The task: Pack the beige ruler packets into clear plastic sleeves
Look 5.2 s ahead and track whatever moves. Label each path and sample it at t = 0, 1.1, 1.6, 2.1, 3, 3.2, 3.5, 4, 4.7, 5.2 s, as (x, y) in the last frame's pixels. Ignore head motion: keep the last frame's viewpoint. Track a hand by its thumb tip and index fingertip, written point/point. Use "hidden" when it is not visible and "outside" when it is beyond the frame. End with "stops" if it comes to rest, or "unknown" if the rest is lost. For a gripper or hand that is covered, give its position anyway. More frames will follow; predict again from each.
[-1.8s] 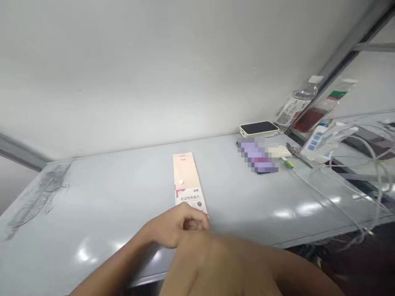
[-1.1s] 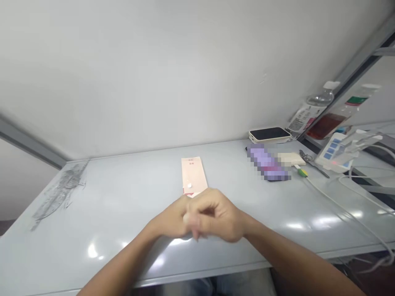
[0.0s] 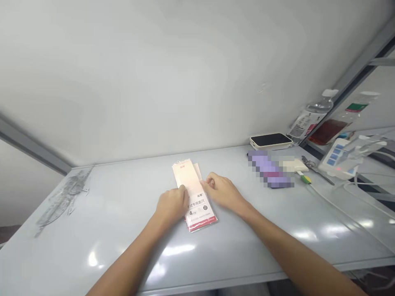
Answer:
beige ruler packet card: (193, 194) (202, 192) (203, 196) (202, 193) (205, 198) (204, 198) (202, 198) (204, 194) (205, 193) (204, 187)
clear plastic sleeve: (193, 194) (202, 192) (203, 195) (202, 193) (205, 197) (204, 198) (202, 197) (204, 194) (205, 192) (204, 186)
left hand: (185, 193)/(183, 200) (193, 187)/(190, 197) (192, 186)/(188, 197) (192, 189)/(190, 199) (189, 200)/(190, 206) (191, 198)/(189, 206) (192, 196)/(190, 204) (192, 196)/(193, 201) (193, 196)/(194, 200) (185, 187)/(187, 180)
right hand: (203, 183)/(208, 188) (198, 189)/(197, 195) (198, 191)/(199, 197) (197, 189)/(198, 197) (200, 196)/(203, 205) (200, 196)/(205, 204) (200, 196)/(206, 203) (199, 191)/(203, 200) (198, 191)/(202, 196) (200, 181)/(196, 182)

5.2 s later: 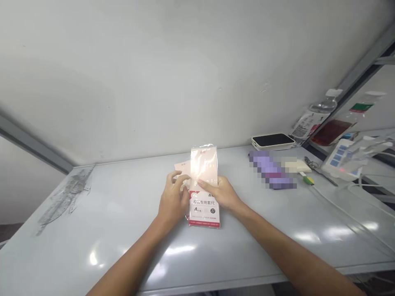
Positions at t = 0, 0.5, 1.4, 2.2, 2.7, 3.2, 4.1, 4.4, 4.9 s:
beige ruler packet card: (204, 187) (202, 185) (163, 192) stops
beige ruler packet card: (183, 170) (183, 170) (183, 170) (191, 188) (203, 190) (204, 191) (201, 196) (203, 195) (204, 194)
clear plastic sleeve: (204, 186) (204, 184) (229, 182) stops
clear plastic sleeve: (183, 170) (183, 170) (183, 170) (191, 188) (203, 190) (203, 190) (200, 195) (202, 194) (204, 194)
left hand: (185, 187)/(187, 179) (188, 182)/(189, 191) (152, 187)/(150, 193) (185, 190)/(183, 196) (190, 197)/(188, 204) (192, 195)/(190, 199) (192, 200)/(188, 209) (194, 201)/(191, 209) (194, 200)/(192, 209)
right hand: (200, 181)/(196, 182) (203, 177)/(195, 180) (225, 174)/(232, 168) (199, 188)/(198, 177) (197, 191)/(195, 194) (199, 192)/(205, 202) (198, 199)/(211, 207) (201, 198)/(213, 204) (202, 197)/(214, 206)

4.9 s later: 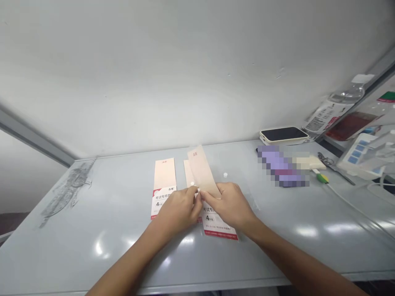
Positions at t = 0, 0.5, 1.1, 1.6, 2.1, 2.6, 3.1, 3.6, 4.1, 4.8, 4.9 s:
beige ruler packet card: (209, 192) (209, 191) (209, 192) (207, 194) (209, 183) (204, 183) (172, 185) (163, 186) stops
beige ruler packet card: (189, 176) (189, 176) (189, 176) (189, 176) (189, 176) (189, 176) (189, 176) (201, 187) (193, 190) (205, 191) (206, 194)
clear plastic sleeve: (209, 192) (209, 191) (209, 192) (207, 194) (210, 181) (208, 179) (236, 177) (239, 182) stops
clear plastic sleeve: (189, 176) (189, 176) (189, 176) (189, 176) (189, 176) (189, 176) (189, 176) (201, 189) (190, 192) (204, 193) (206, 196)
left hand: (197, 197)/(196, 206) (198, 197)/(196, 207) (198, 197)/(197, 207) (195, 197)/(195, 208) (185, 180)/(184, 181) (190, 175)/(192, 187) (160, 179)/(160, 186) (202, 192)/(193, 195) (188, 194)/(189, 198) (197, 193)/(193, 198) (196, 189)/(192, 197)
right hand: (206, 194)/(220, 204) (207, 194)/(222, 202) (207, 193)/(221, 204) (204, 195)/(219, 206) (207, 181)/(205, 192) (208, 179)/(203, 187) (232, 170)/(238, 167) (229, 167)/(233, 159) (204, 188)/(201, 189) (202, 190)/(205, 196) (203, 192)/(207, 202)

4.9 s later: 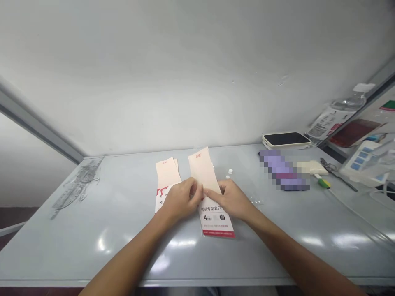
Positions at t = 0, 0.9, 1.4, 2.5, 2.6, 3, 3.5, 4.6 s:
beige ruler packet card: (209, 192) (209, 191) (209, 194) (201, 198) (202, 198) (205, 194) (208, 192) (214, 185)
clear plastic sleeve: (209, 192) (209, 191) (209, 194) (201, 198) (202, 198) (205, 194) (208, 192) (214, 184)
left hand: (199, 188)/(195, 196) (196, 194)/(194, 201) (197, 197)/(197, 202) (199, 197)/(196, 206) (199, 197)/(197, 204) (199, 195)/(199, 197) (200, 198)/(199, 201) (188, 183)/(189, 191)
right hand: (205, 192)/(209, 201) (208, 192)/(215, 203) (212, 193)/(217, 203) (207, 198)/(211, 207) (205, 198)/(209, 206) (203, 192)/(208, 200) (204, 192)/(208, 197) (209, 182)/(208, 184)

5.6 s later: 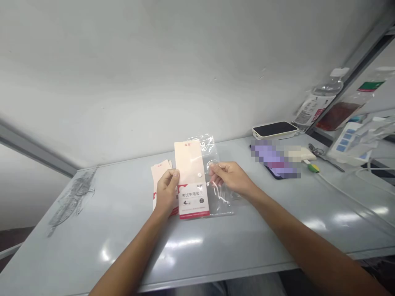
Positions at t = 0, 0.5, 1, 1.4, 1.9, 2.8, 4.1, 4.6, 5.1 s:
beige ruler packet card: (191, 179) (174, 184) (173, 183) (171, 185) (169, 182) (170, 173) (182, 160) (176, 162) (165, 157)
clear plastic sleeve: (214, 175) (233, 176) (236, 177) (233, 173) (228, 172) (221, 178) (210, 183) (210, 183) (211, 175)
left hand: (178, 172)/(179, 181) (165, 177)/(164, 175) (180, 181)/(165, 186) (177, 184)/(158, 183) (171, 181)/(155, 180) (172, 173)/(165, 178) (182, 173)/(183, 174) (177, 172)/(178, 176) (170, 170)/(166, 180)
right hand: (212, 164)/(212, 177) (231, 166)/(240, 167) (225, 169)/(241, 171) (230, 164)/(236, 153) (223, 157)/(226, 162) (211, 172)/(214, 166) (203, 183)/(202, 176) (203, 183)/(204, 175) (204, 177)/(203, 174)

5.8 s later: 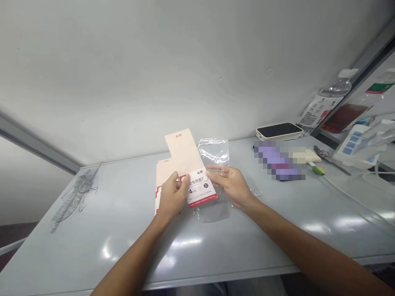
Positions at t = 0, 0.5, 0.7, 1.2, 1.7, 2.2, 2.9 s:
beige ruler packet card: (190, 169) (200, 178) (199, 179) (202, 181) (199, 183) (194, 182) (197, 201)
clear plastic sleeve: (213, 179) (219, 176) (218, 179) (218, 180) (218, 179) (214, 184) (217, 200)
left hand: (190, 177)/(187, 186) (198, 184)/(196, 191) (198, 184)/(196, 190) (200, 187)/(195, 196) (197, 191)/(191, 200) (192, 177)/(194, 181) (194, 177)/(199, 181)
right hand: (209, 173)/(207, 167) (213, 168)/(212, 160) (212, 169)/(212, 159) (214, 167)/(214, 159) (214, 168)/(215, 158) (205, 181)/(202, 172) (207, 180)/(207, 176)

